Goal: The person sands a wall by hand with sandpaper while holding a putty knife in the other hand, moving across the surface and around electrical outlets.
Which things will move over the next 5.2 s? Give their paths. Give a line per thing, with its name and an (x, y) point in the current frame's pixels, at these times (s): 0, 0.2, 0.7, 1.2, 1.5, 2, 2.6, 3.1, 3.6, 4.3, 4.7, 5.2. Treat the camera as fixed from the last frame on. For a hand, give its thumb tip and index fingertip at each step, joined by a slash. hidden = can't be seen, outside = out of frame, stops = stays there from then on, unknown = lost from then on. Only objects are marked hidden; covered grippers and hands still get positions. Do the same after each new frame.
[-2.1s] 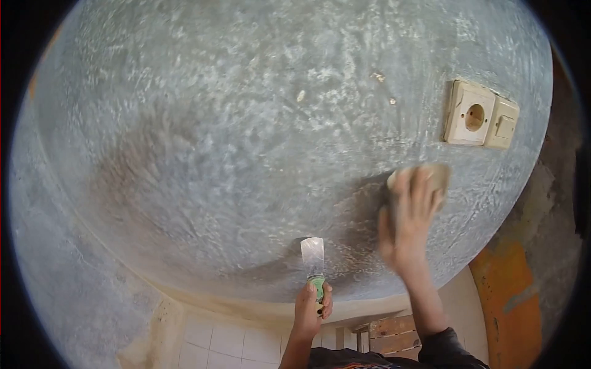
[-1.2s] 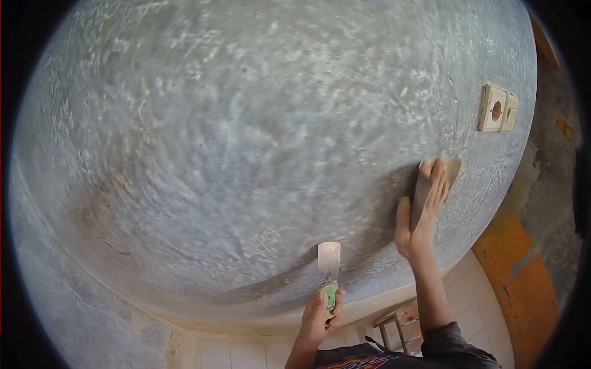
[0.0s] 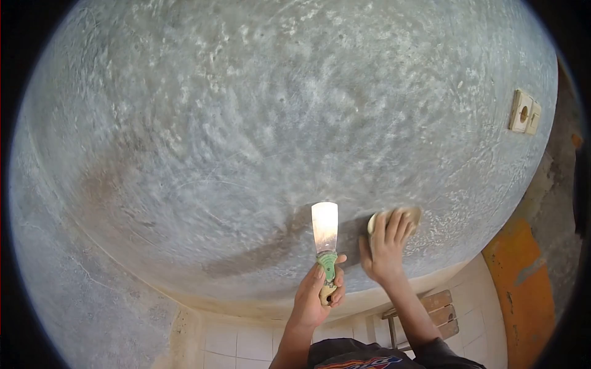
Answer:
green-handled putty knife: (326, 250) (324, 255) (261, 256) (220, 259) (202, 261) (196, 258) (160, 252) (129, 247) (128, 245) (120, 242) (107, 242) (104, 240)
folded sheet of sandpaper: (393, 225) (429, 187) (351, 184) (258, 181) (262, 191) (250, 178) (196, 225) (152, 212) (128, 183) (132, 205) (122, 219) (87, 198)
left hand: (318, 268)/(342, 257) (315, 271)/(339, 263) (251, 270)/(278, 261) (208, 267)/(226, 263) (195, 268)/(213, 269) (185, 263)/(207, 274) (153, 251)/(165, 268) (123, 249)/(133, 256) (125, 252)/(134, 250) (115, 247)/(128, 240) (103, 249)/(112, 238) (101, 246)/(108, 241)
right hand: (368, 235)/(387, 207) (400, 199)/(420, 167) (314, 197)/(335, 159) (242, 192)/(248, 157) (242, 205)/(242, 170) (233, 194)/(227, 160) (194, 233)/(183, 211) (153, 224)/(142, 205) (133, 196)/(121, 171) (135, 222)/(125, 203) (126, 227)/(116, 212) (93, 203)/(84, 189)

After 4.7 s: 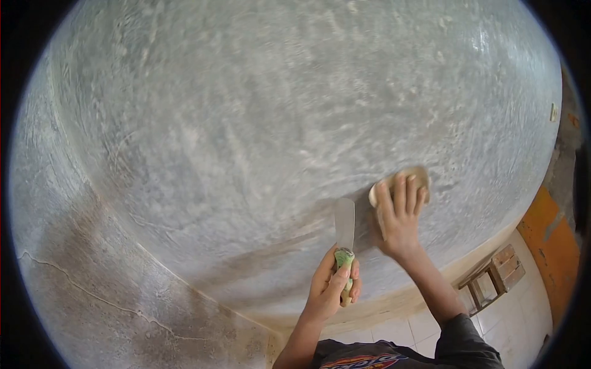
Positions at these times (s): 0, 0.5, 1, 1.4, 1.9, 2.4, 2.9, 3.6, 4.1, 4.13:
green-handled putty knife: (344, 249) (281, 259) (277, 272) (250, 280) (196, 281) (178, 285) (178, 285) (209, 281) (219, 280) (219, 279)
folded sheet of sandpaper: (399, 192) (382, 144) (307, 203) (272, 221) (197, 181) (137, 200) (174, 246) (238, 192) (240, 179) (234, 162)
left hand: (347, 265)/(351, 239) (282, 272)/(291, 259) (279, 281)/(292, 280) (246, 289)/(266, 286) (191, 288)/(209, 291) (173, 292)/(185, 297) (173, 290)/(185, 297) (200, 286)/(215, 296) (208, 286)/(226, 295) (208, 286)/(227, 295)
right hand: (379, 210)/(383, 183) (354, 165)/(365, 127) (308, 212)/(292, 184) (282, 229)/(254, 208) (201, 214)/(175, 193) (148, 214)/(125, 192) (179, 252)/(159, 229) (224, 211)/(225, 178) (240, 205)/(224, 163) (233, 198)/(220, 156)

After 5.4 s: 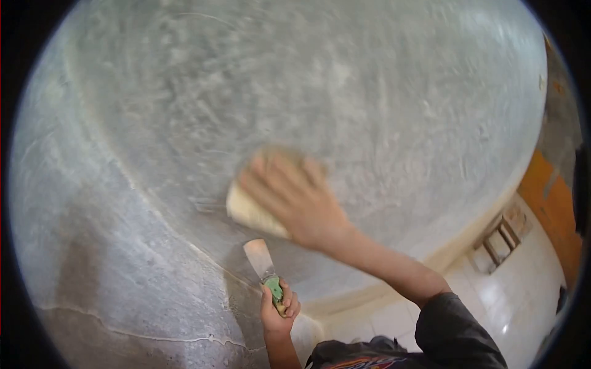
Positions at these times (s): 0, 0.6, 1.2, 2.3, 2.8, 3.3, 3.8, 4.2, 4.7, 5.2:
green-handled putty knife: (269, 276) (292, 277) (321, 261) (372, 238) (417, 223) (429, 214) (427, 217) (428, 215) (451, 196) (469, 191)
folded sheet of sandpaper: (271, 194) (359, 234) (377, 227) (419, 192) (471, 142) (481, 125) (475, 156) (497, 132) (477, 154) (516, 100)
left hand: (259, 287)/(284, 287) (282, 286)/(303, 289) (310, 269)/(331, 274) (365, 247)/(379, 254) (415, 232)/(426, 237) (428, 222)/(435, 231) (426, 225)/(434, 233) (426, 222)/(434, 229) (451, 202)/(456, 209) (469, 198)/(477, 206)
right hand: (283, 210)/(256, 175) (351, 237)/(360, 211) (357, 242)/(372, 218) (415, 206)/(409, 181) (456, 155)/(463, 129) (468, 141)/(475, 117) (462, 163)/(472, 142) (482, 133)/(492, 119) (473, 163)/(470, 144) (507, 110)/(512, 91)

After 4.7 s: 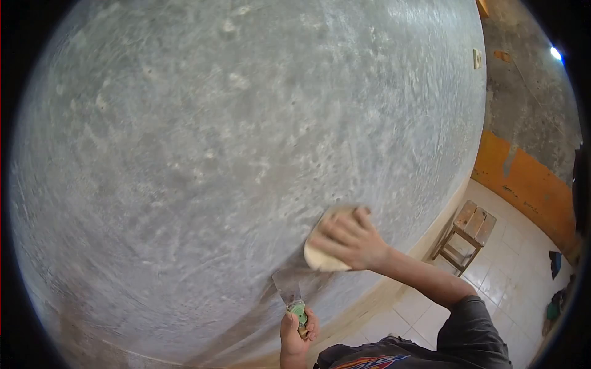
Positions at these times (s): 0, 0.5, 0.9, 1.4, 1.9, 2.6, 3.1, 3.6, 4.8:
green-handled putty knife: (295, 302) (338, 281) (348, 279) (348, 278) (357, 269) (405, 224) (421, 212) (423, 206) (454, 167)
folded sheet of sandpaper: (334, 240) (421, 118) (431, 109) (397, 169) (407, 169) (429, 134) (446, 117) (449, 125) (461, 111)
left hand: (287, 315)/(309, 312) (332, 294)/(354, 295) (342, 291)/(363, 290) (344, 289)/(362, 290) (351, 280)/(369, 281) (405, 233)/(416, 234) (423, 218)/(431, 221) (423, 212)/(432, 212) (457, 171)/(462, 172)
right hand: (331, 251)/(316, 233) (402, 140)/(408, 105) (408, 131)/(417, 100) (383, 185)/(386, 151) (400, 180)/(395, 157) (427, 156)/(420, 143) (433, 137)/(440, 110) (439, 139)/(445, 116) (459, 125)/(456, 111)

